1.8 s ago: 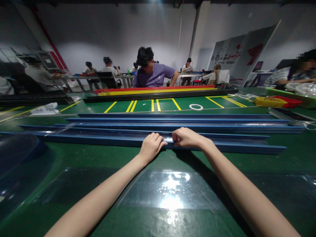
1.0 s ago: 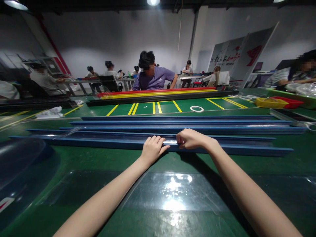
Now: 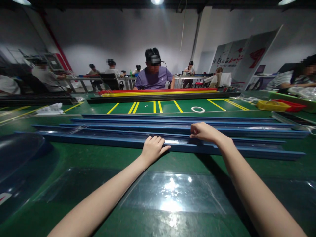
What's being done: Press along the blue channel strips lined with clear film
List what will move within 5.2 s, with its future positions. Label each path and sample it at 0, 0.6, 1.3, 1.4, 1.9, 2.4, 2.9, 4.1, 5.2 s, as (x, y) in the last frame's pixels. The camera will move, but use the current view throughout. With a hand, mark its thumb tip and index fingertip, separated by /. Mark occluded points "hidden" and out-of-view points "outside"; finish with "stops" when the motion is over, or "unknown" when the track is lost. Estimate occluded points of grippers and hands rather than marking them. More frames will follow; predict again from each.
right hand: (191, 137)/(193, 135) (189, 140)/(190, 137) (189, 140)/(190, 137) (189, 140)/(191, 137) (189, 140)/(191, 137) (189, 140)/(191, 137) (189, 140)/(191, 137) (188, 139)/(190, 137) (179, 147)/(179, 147)

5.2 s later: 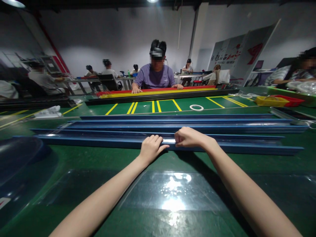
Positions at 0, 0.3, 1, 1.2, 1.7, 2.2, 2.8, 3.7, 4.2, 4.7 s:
blue channel strip lined with clear film: (162, 142) (169, 142) (182, 142) stops
right hand: (178, 146)/(178, 146) (185, 146)/(185, 146) (200, 147)/(198, 145) (195, 146)/(195, 143) (183, 139)/(183, 135) (183, 138)/(183, 135) (183, 138)/(183, 135) (183, 138)/(183, 135) (183, 137)/(183, 135) (174, 147)/(171, 133)

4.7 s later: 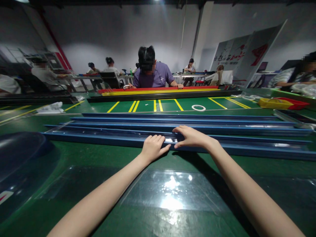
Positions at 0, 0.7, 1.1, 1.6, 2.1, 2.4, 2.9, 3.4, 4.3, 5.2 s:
blue channel strip lined with clear film: (185, 142) (190, 142) (199, 142) stops
right hand: (175, 146)/(173, 133) (188, 149)/(182, 135) (204, 148)/(194, 135) (190, 137)/(190, 136) (186, 138)/(187, 136) stops

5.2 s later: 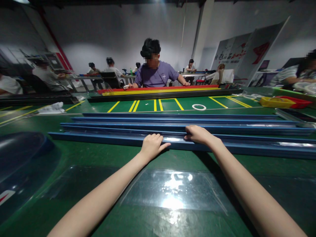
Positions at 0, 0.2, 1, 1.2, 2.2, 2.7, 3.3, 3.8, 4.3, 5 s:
blue channel strip lined with clear film: (198, 142) (198, 142) (199, 142) (203, 142) (217, 143) stops
left hand: (170, 144)/(160, 143) (170, 144)/(161, 142) (161, 143)/(163, 141) (162, 144)/(163, 141) (168, 145)/(163, 142) stops
right hand: (186, 138)/(187, 135) (186, 137)/(187, 135) (176, 146)/(172, 133) (181, 146)/(175, 132) (201, 147)/(192, 134) (187, 137)/(187, 135) stops

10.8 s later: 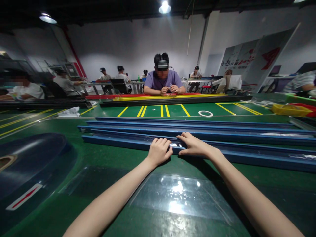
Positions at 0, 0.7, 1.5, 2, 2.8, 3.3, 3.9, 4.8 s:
blue channel strip lined with clear film: (225, 151) (239, 153) (240, 154) (240, 154) (240, 155) (240, 155) (236, 154) (230, 161)
left hand: (172, 147)/(171, 145) (176, 150)/(171, 145) (177, 151)/(167, 150) (177, 151)/(167, 151) (177, 151)/(169, 147) (176, 151)/(169, 149) (164, 141)/(161, 147) (161, 150)/(157, 154)
right hand: (180, 154)/(175, 138) (204, 157)/(194, 140) (208, 158)/(197, 141) (207, 158)/(197, 141) (207, 159)/(197, 141) (184, 156)/(181, 139) (163, 150)/(168, 141) (168, 159)/(173, 149)

